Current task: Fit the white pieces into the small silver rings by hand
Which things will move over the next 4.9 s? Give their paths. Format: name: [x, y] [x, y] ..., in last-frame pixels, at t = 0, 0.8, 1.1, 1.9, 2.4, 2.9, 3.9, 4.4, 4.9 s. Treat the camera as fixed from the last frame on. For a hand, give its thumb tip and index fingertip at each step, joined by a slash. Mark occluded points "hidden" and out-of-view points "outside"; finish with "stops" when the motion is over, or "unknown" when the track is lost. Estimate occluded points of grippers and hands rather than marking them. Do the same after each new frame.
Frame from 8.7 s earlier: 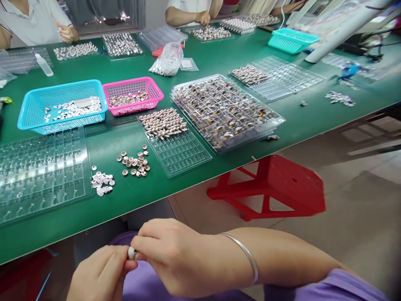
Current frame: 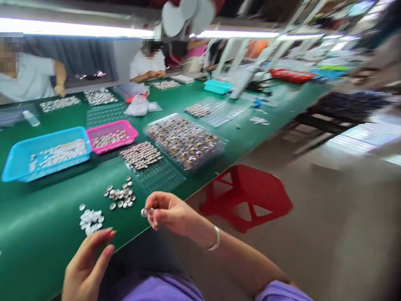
small white and silver ring piece: [147, 212] [112, 277] [116, 277] [115, 281] [116, 284] [117, 288] [121, 284] [121, 284] [123, 290]
right hand: [157, 213]/[148, 208] [114, 287]/[115, 271] [114, 292]/[118, 272] [123, 282]/[112, 280] [126, 285]/[112, 285] [127, 288]/[112, 287] [130, 283]/[120, 285] [131, 284]/[121, 291] [131, 290]/[125, 297]

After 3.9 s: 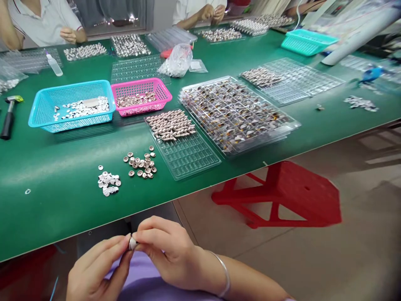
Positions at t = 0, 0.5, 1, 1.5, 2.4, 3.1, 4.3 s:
small white and silver ring piece: [132, 242] [133, 242] [134, 247] [137, 255] [135, 258] [136, 256] [132, 253]
left hand: [124, 251]/[131, 247] [125, 252]/[133, 251] [130, 252]/[133, 260] [133, 256]/[138, 261] [127, 259]/[136, 272] [132, 269]/[139, 259] [127, 261]/[133, 251]
right hand: [142, 244]/[131, 244] [142, 245]/[133, 249] [142, 250]/[136, 255] [142, 257]/[141, 260] [139, 261]/[143, 266] [139, 256]/[140, 262] [135, 255]/[137, 256]

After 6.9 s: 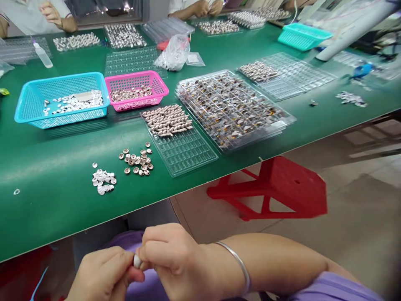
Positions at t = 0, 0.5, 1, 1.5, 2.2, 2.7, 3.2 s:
small white and silver ring piece: [137, 261] [140, 242] [146, 262] [146, 266] [134, 239] [134, 240] [134, 243]
right hand: [150, 262]/[148, 276] [150, 245]/[147, 253] [160, 274]/[154, 271] [159, 275]/[160, 282] [149, 243]/[139, 246] [155, 246]/[142, 251] [159, 262]/[143, 265]

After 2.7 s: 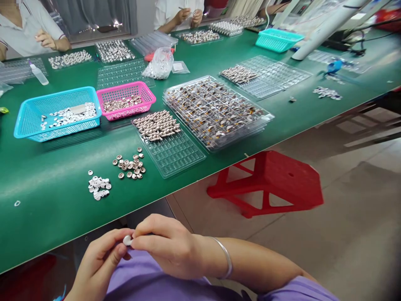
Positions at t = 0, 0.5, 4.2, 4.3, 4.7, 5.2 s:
small white and silver ring piece: [128, 240] [127, 242] [57, 263] [55, 264] [49, 267] [96, 244]
small hammer with black handle and yellow tip: [1, 115] [1, 115] hidden hidden [8, 217] [20, 205]
left hand: [127, 245]/[135, 233] [126, 245]/[135, 232] [55, 272]/[58, 267] [55, 273]/[57, 269] [48, 278]/[63, 273] [95, 258]/[102, 254]
right hand: [145, 244]/[134, 249] [147, 255]/[134, 261] unknown

